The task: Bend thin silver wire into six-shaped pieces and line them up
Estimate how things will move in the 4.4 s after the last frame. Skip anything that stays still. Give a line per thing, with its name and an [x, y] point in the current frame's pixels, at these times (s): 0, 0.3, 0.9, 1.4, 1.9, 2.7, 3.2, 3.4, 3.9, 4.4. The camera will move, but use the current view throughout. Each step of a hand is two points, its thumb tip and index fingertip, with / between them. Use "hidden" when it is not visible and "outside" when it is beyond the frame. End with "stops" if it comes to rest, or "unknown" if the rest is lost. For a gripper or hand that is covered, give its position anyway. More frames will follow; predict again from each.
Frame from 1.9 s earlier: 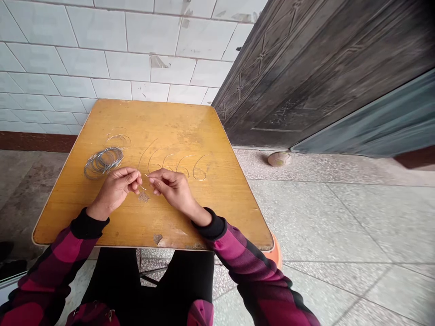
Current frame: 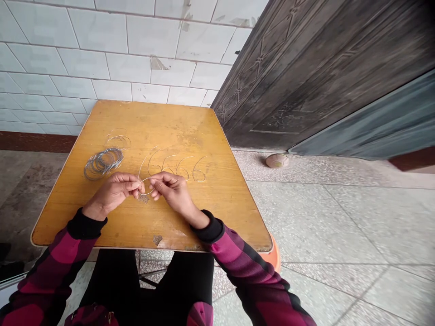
thin silver wire piece: [143, 177] [145, 176] [144, 170] [142, 172] [155, 167] [218, 171] stops
left hand: [141, 184]/[140, 190] [142, 184]/[142, 189] [143, 180]/[143, 179] [140, 176]/[139, 177] [144, 178]/[142, 178] [147, 186]/[146, 186] [144, 184]/[144, 184] [126, 177]/[127, 176] [101, 139]/[105, 141] unknown
right hand: [150, 180]/[149, 184] [151, 177]/[151, 182] [155, 174]/[155, 178] [152, 179]/[150, 178] [165, 175]/[165, 179] [222, 177]/[224, 178] [219, 179]/[217, 177] [184, 190]/[180, 189] [170, 193]/[165, 194] [171, 192]/[165, 194]

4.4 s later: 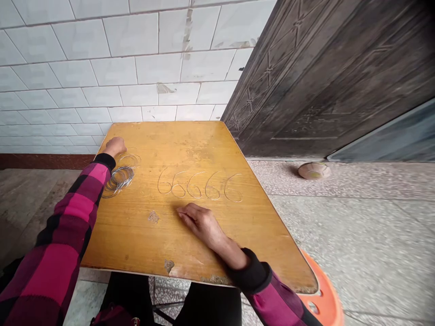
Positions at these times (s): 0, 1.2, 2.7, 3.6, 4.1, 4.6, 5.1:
thin silver wire piece: hidden [119, 147] [134, 186] [152, 204] [158, 200] [167, 203] [163, 210]
right hand: [181, 212]/[175, 214] [144, 163]/[145, 155] [154, 183]/[153, 180] [172, 196]/[172, 193] [179, 190]/[178, 186] [169, 194]/[167, 189] [157, 205]/[157, 201]

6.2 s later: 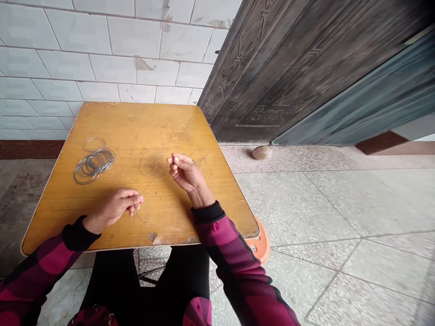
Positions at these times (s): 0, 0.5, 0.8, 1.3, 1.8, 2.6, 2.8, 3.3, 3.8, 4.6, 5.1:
thin silver wire piece: [151, 183] [154, 175] [132, 185] [119, 172] [115, 168] [118, 166] [118, 166] [124, 171] [125, 173] [120, 166] [123, 168]
left hand: [144, 197]/[138, 207] [139, 191]/[136, 199] [126, 179]/[129, 183] [127, 182]/[131, 185] [117, 175]/[116, 175] [121, 175]/[123, 176] [121, 175]/[123, 176] [124, 178]/[126, 181] [123, 179]/[124, 183] [123, 177]/[123, 180] [126, 180]/[127, 183]
right hand: [173, 159]/[175, 156] [190, 148]/[195, 145] [148, 180]/[147, 174] [143, 185]/[142, 181] [143, 185]/[142, 181] [138, 173]/[137, 171] [133, 173]/[127, 172] [140, 174]/[126, 172] [133, 175]/[128, 172] [127, 171]/[128, 173] [134, 180]/[136, 183]

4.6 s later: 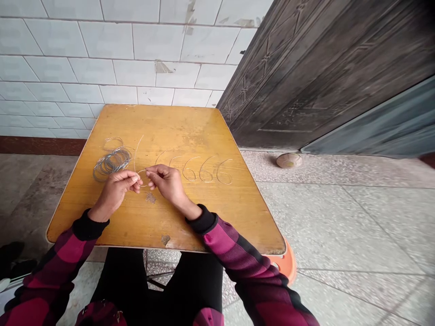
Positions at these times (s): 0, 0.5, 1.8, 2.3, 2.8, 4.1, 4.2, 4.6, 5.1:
thin silver wire piece: [113, 143] [113, 143] [113, 143] [113, 143] [113, 143] [105, 141] [105, 141] [102, 137] [98, 142]
coil of silver wire: [112, 163] [112, 163] [112, 163] [112, 163] [112, 163] [112, 163] [112, 163] [101, 162] [96, 163]
left hand: [140, 177]/[139, 180] [142, 180]/[143, 184] [142, 174]/[140, 176] [143, 169]/[140, 169] [131, 165]/[132, 164] [104, 141]/[100, 138] unknown
right hand: [144, 171]/[144, 173] [150, 181]/[152, 184] [157, 193]/[157, 187] [158, 201]/[156, 197] [158, 203]/[155, 202] [158, 209]/[152, 209] [158, 209]/[152, 209] [157, 208]/[152, 208] [132, 149]/[132, 141]

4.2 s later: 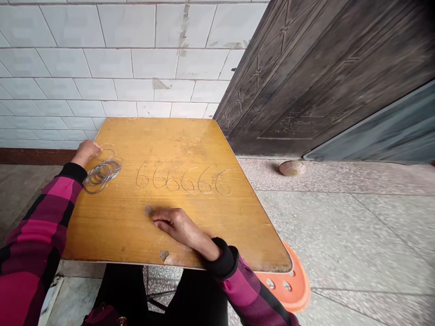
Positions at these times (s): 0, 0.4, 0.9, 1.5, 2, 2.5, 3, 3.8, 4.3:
thin silver wire piece: [105, 153] [103, 150] [100, 155] [94, 154] [98, 160] [134, 175] [162, 182] [167, 187] [166, 186]
coil of silver wire: [103, 175] [99, 176] [95, 178] [97, 178] [97, 178] [100, 175] [104, 172] [98, 183] [98, 183]
right hand: [156, 222]/[150, 222] [155, 221]/[149, 221] [130, 162]/[131, 153] [104, 149]/[103, 148] [98, 154]/[100, 152] [151, 174]/[155, 171] [181, 187]/[182, 181] [185, 192]/[185, 186] [182, 190]/[184, 184]

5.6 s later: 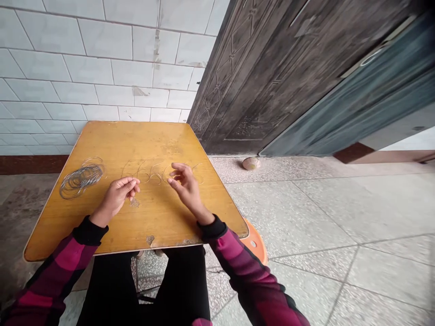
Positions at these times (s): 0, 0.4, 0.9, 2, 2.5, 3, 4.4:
thin silver wire piece: [151, 182] [152, 186] [146, 196] [151, 205] [155, 192] [164, 206] [164, 198]
left hand: [139, 183]/[140, 184] [141, 186]/[142, 189] [142, 189]/[143, 194] [145, 198]/[148, 203] [145, 192]/[145, 199] [156, 203]/[152, 211] [159, 210]/[155, 216]
right hand: [166, 181]/[166, 172] [160, 209]/[153, 205] [156, 211]/[148, 204] [156, 207]/[152, 193] [167, 183]/[158, 191] [153, 200]/[152, 199] [185, 169]/[191, 174]

